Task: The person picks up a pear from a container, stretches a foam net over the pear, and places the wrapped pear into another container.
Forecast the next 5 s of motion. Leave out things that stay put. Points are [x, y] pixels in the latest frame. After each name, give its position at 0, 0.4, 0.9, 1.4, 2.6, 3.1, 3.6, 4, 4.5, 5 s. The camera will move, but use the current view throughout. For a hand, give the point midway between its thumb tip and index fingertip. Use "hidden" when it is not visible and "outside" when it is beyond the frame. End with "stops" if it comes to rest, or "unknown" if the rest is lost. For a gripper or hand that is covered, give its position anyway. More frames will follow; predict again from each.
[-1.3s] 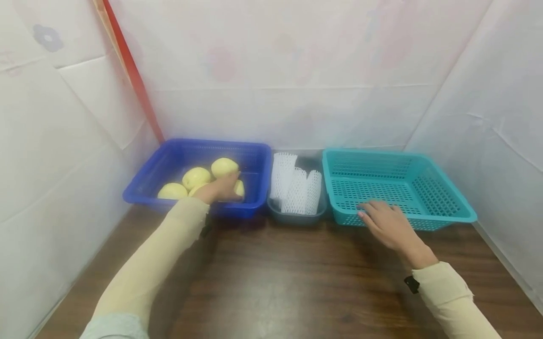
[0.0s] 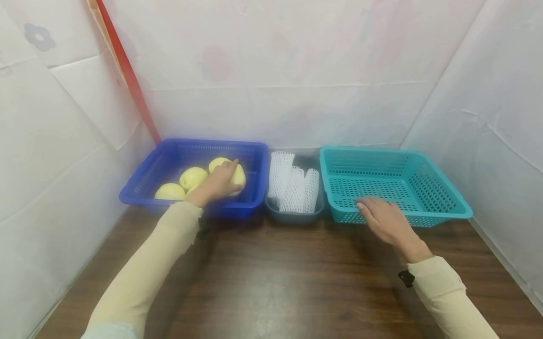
yellow pear: [236, 178] [244, 173] [273, 175] [294, 184] [294, 221] [295, 233] [295, 238] [295, 239] stops
left hand: [231, 172] [240, 165] [269, 168] [291, 180] [288, 223] [289, 238] [288, 245] [287, 246] [284, 242] [282, 242]
right hand: [351, 203] [344, 192] [319, 179] [288, 180] [287, 222] [288, 234] [288, 240] [286, 242] [284, 241] [286, 204]

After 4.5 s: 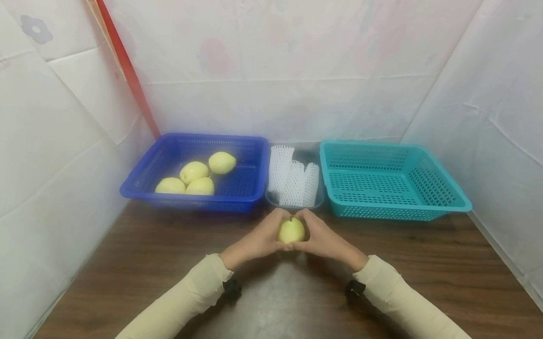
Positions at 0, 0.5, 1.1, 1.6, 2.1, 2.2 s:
right hand: [283, 236] [286, 199] [286, 159] [278, 153] stops

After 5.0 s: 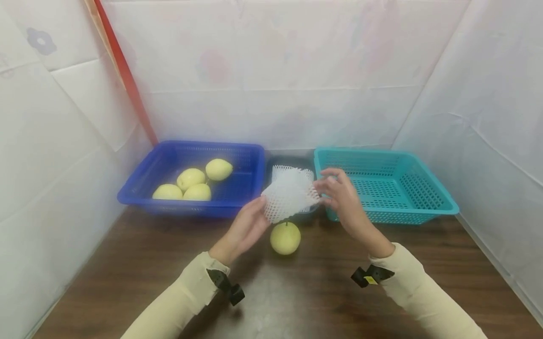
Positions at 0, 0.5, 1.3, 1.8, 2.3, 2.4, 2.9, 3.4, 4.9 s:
yellow pear: [285, 238] [285, 238] [285, 238] [285, 238] [285, 238] [285, 238] [285, 238] [286, 237] [288, 225]
white foam net: [290, 196] [299, 204] [287, 204] [286, 223] [286, 230] [286, 231] [286, 235] [286, 236] [286, 225]
left hand: [264, 195] [277, 200] [270, 206] [269, 210] [267, 218] [267, 219] [270, 226] [269, 230] [283, 226]
right hand: [313, 178] [284, 197] [292, 198] [290, 212] [289, 219] [289, 220] [289, 225] [294, 229] [298, 211]

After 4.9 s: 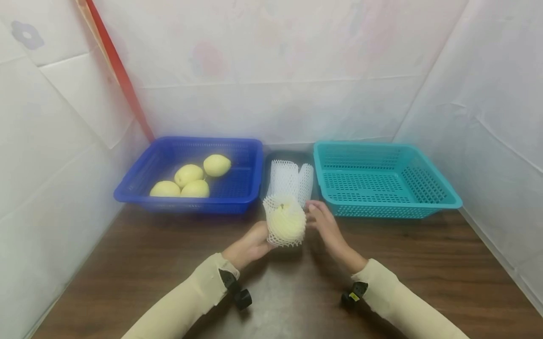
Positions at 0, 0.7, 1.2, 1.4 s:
yellow pear: [287, 222] [292, 217] [299, 206] hidden
white foam net: [285, 222] [291, 218] [299, 205] hidden
right hand: [297, 207] [283, 217] [293, 202] unknown

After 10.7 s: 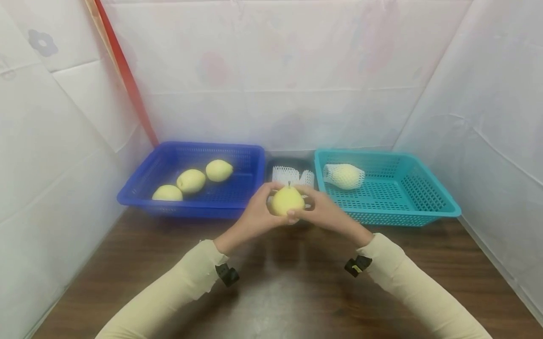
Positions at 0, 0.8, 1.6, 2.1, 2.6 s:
yellow pear: [288, 202] [288, 224] [286, 236] [288, 240] hidden
left hand: [282, 205] [282, 228] [280, 242] [281, 244] unknown
right hand: [280, 200] [280, 224] [279, 237] [280, 235] unknown

